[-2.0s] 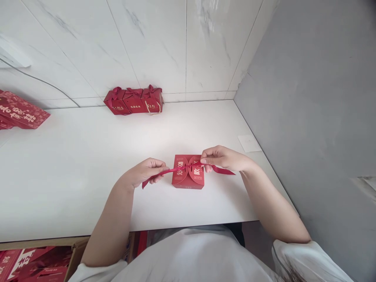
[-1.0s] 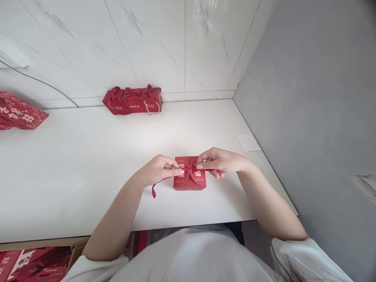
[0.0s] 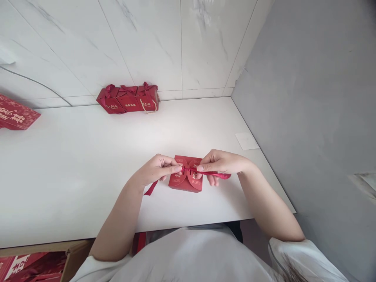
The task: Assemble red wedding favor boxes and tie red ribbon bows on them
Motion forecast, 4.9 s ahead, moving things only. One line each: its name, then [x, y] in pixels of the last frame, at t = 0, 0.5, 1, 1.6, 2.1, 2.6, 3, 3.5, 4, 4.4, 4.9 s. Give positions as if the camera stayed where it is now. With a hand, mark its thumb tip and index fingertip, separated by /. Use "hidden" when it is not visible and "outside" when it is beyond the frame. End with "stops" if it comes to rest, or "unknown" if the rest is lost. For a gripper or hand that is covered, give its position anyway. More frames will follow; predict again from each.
small red favor box: [186, 173] [186, 174] [188, 186] [189, 162] [188, 164] [190, 166] [187, 166] [185, 165] stops
red satin ribbon: [188, 169] [188, 171] [189, 183] [190, 157] [186, 149] [185, 151] [185, 148] [184, 150] [183, 151] [186, 156] [189, 154]
left hand: [184, 167]/[179, 176] [181, 168]/[174, 177] [176, 179]/[172, 188] [177, 155]/[182, 156] [184, 144]/[186, 148] [180, 148]/[186, 149] [180, 148]/[183, 145] [180, 153]/[183, 151] [180, 154]/[180, 154] [177, 159]/[175, 162] [188, 154]/[189, 153]
right hand: [197, 170]/[199, 180] [202, 174]/[201, 177] [220, 198]/[210, 195] [205, 159]/[200, 160] [193, 143]/[188, 148] [191, 149]/[186, 148] [191, 145]/[186, 144] [190, 148]/[185, 148] [188, 154]/[185, 155] [202, 149]/[201, 161] [194, 154]/[192, 157]

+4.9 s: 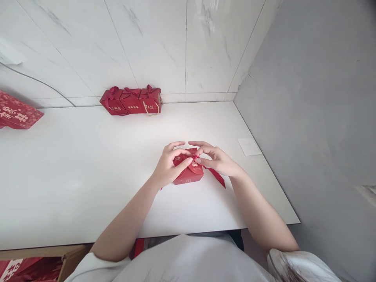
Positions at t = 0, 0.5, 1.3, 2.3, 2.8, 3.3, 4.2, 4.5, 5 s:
red satin ribbon: [191, 158] [195, 158] [190, 161] [186, 162] [188, 164] [185, 163] [188, 161] stops
left hand: [190, 158]/[191, 157] [192, 157]/[192, 161] [189, 157]/[192, 162] [177, 151]/[177, 150] [176, 164]/[173, 168] [175, 176]/[176, 178] [175, 162]/[174, 169] [172, 150]/[171, 158] [172, 154]/[169, 163]
right hand: [196, 159]/[194, 161] [202, 152]/[205, 155] [193, 164]/[193, 164] [200, 154]/[201, 158] [201, 153]/[206, 172] [198, 163]/[198, 167] [199, 157]/[197, 161] [199, 158]/[196, 163] [196, 155]/[197, 164]

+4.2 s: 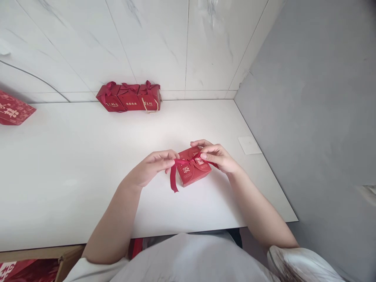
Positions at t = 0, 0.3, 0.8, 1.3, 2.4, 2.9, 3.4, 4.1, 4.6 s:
red satin ribbon: [189, 161] [188, 160] [188, 159] [187, 161] [189, 157] [189, 152] [189, 154] [190, 155] [193, 157]
left hand: [176, 161]/[175, 168] [173, 149]/[171, 157] [172, 153]/[169, 162] [173, 162]/[168, 170] [186, 159]/[190, 160] [185, 152]/[189, 151] [186, 156]/[185, 158] [188, 155]/[188, 155] [189, 156]/[191, 157]
right hand: [201, 156]/[198, 160] [201, 157]/[197, 162] [198, 154]/[198, 163] [200, 155]/[196, 162] [198, 156]/[194, 158] [195, 153]/[192, 152] [195, 153]/[198, 151] [196, 157]/[195, 156] [195, 157]/[195, 147]

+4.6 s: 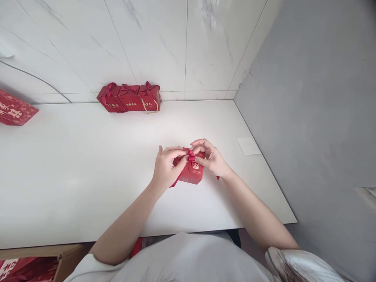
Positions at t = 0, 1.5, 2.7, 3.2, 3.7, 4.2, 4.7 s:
red satin ribbon: [191, 157] [184, 162] [189, 160] stops
left hand: [187, 157]/[189, 157] [185, 153]/[186, 159] [183, 158]/[187, 158] [184, 159]/[185, 158] [183, 159]/[179, 159] [177, 163]/[173, 166] [180, 162]/[179, 159]
right hand: [193, 157]/[194, 147] [193, 161]/[192, 164] [192, 156]/[189, 157] [191, 160]/[190, 160] [191, 154]/[192, 158] [195, 155]/[197, 161] [201, 149]/[200, 157]

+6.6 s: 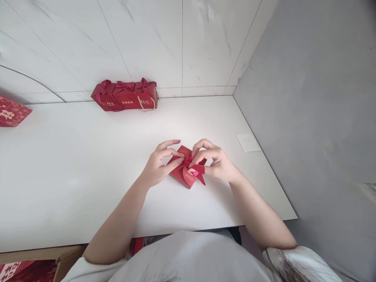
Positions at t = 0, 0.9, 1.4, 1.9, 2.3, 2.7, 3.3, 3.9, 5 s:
small red favor box: [186, 167] [187, 168] [187, 169] [186, 168] [185, 167] [185, 167] [185, 163] [183, 158] [184, 159]
red satin ribbon: [189, 163] [190, 165] [191, 165] [188, 163] [188, 165] [188, 164] [185, 158] [183, 155] [183, 154]
left hand: [181, 159]/[183, 161] [186, 164]/[187, 164] [185, 165]/[188, 165] [182, 162]/[185, 163] [181, 163]/[176, 166] [182, 162]/[175, 168] [178, 152]/[173, 160] [174, 152]/[172, 162] [175, 158]/[176, 154]
right hand: [191, 169]/[192, 169] [200, 148]/[192, 152] [195, 162]/[188, 160] [195, 158]/[191, 158] [195, 159]/[186, 160] [195, 149]/[190, 154] [190, 150]/[191, 156] [195, 146]/[195, 154] [194, 150]/[191, 146]

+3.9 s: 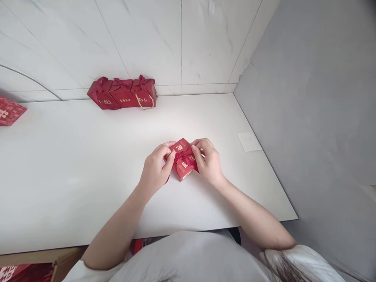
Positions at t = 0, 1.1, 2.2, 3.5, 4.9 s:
left hand: [174, 153]/[171, 162] [174, 158]/[176, 155] [174, 154]/[179, 152] [172, 157]/[173, 166] [172, 154]/[171, 160]
right hand: [195, 147]/[195, 154] [194, 150]/[191, 147] [183, 161]/[185, 164] [184, 161]/[185, 162] [195, 158]/[193, 156]

